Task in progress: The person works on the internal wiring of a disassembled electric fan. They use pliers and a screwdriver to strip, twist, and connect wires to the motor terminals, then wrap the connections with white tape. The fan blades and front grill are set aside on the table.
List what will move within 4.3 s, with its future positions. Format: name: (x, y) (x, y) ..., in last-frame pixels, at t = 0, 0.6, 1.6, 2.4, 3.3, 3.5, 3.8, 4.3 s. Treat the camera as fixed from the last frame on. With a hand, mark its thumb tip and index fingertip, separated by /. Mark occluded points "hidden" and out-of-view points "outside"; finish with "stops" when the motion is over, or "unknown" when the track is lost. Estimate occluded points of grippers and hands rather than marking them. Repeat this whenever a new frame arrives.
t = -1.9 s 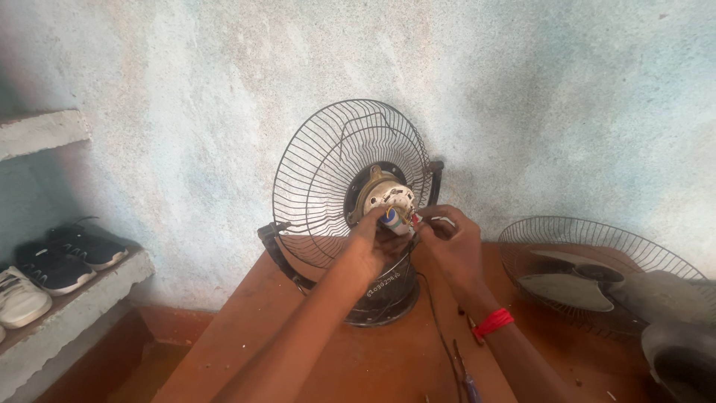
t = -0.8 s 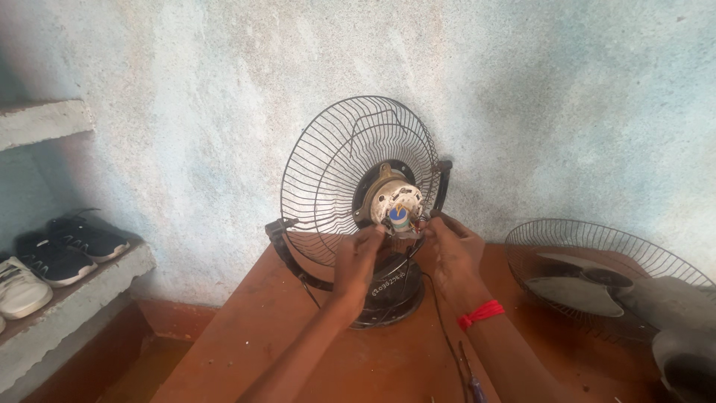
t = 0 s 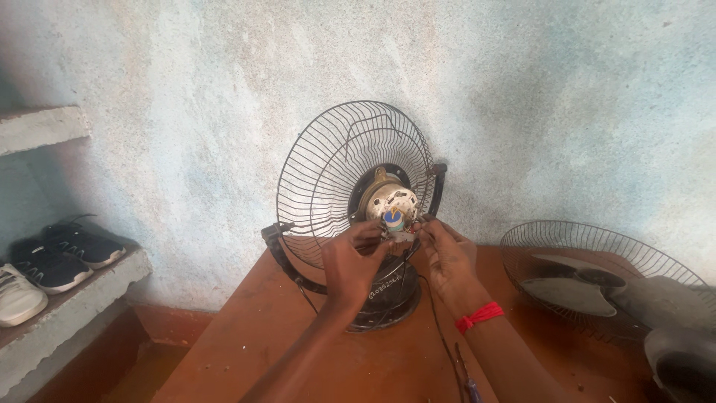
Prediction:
left hand: (388, 242)/(378, 221) (384, 239)/(374, 222) (385, 236)/(373, 217) (392, 242)/(391, 234) (394, 242)/(389, 233) (393, 240)/(386, 235) (381, 241)/(380, 229) (384, 205)/(406, 188)
right hand: (426, 225)/(425, 219) (423, 226)/(420, 220) (427, 229)/(423, 223) (414, 222)/(415, 207) (400, 241)/(409, 200) (400, 239)/(409, 204) (402, 241)/(410, 212) (404, 240)/(411, 219)

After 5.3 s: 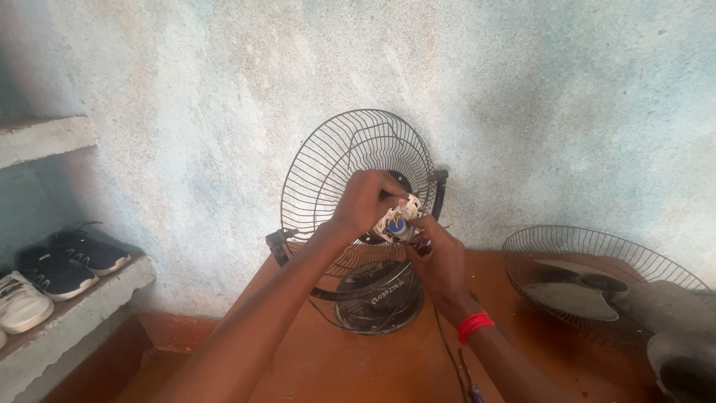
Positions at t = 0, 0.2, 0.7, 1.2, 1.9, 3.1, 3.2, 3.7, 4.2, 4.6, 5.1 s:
left hand: (401, 203)/(407, 197) (400, 201)/(409, 193) (400, 204)/(409, 197) (404, 211)/(401, 202) (395, 242)/(401, 194) (399, 237)/(404, 195) (399, 238)/(402, 196) (403, 239)/(403, 198) (399, 244)/(403, 197) stops
right hand: (405, 246)/(411, 222) (406, 244)/(412, 220) (399, 246)/(411, 221) (410, 245)/(413, 220) (402, 248)/(423, 235) (410, 244)/(410, 238) stops

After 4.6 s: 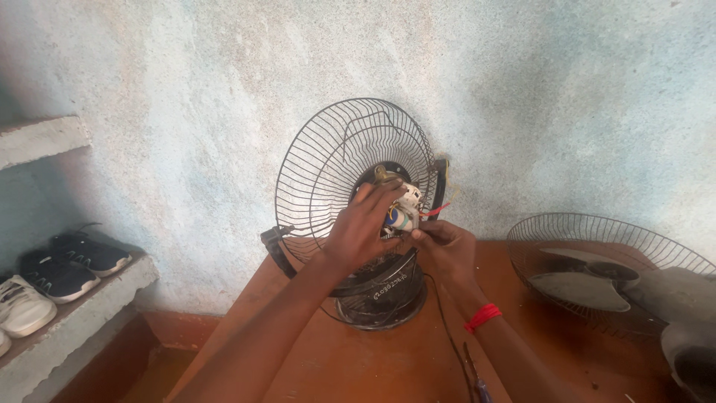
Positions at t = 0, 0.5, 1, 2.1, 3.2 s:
right hand: (413, 234)/(415, 227) (412, 234)/(414, 228) (396, 217)/(410, 218) (412, 250)/(408, 243) (400, 250)/(403, 238)

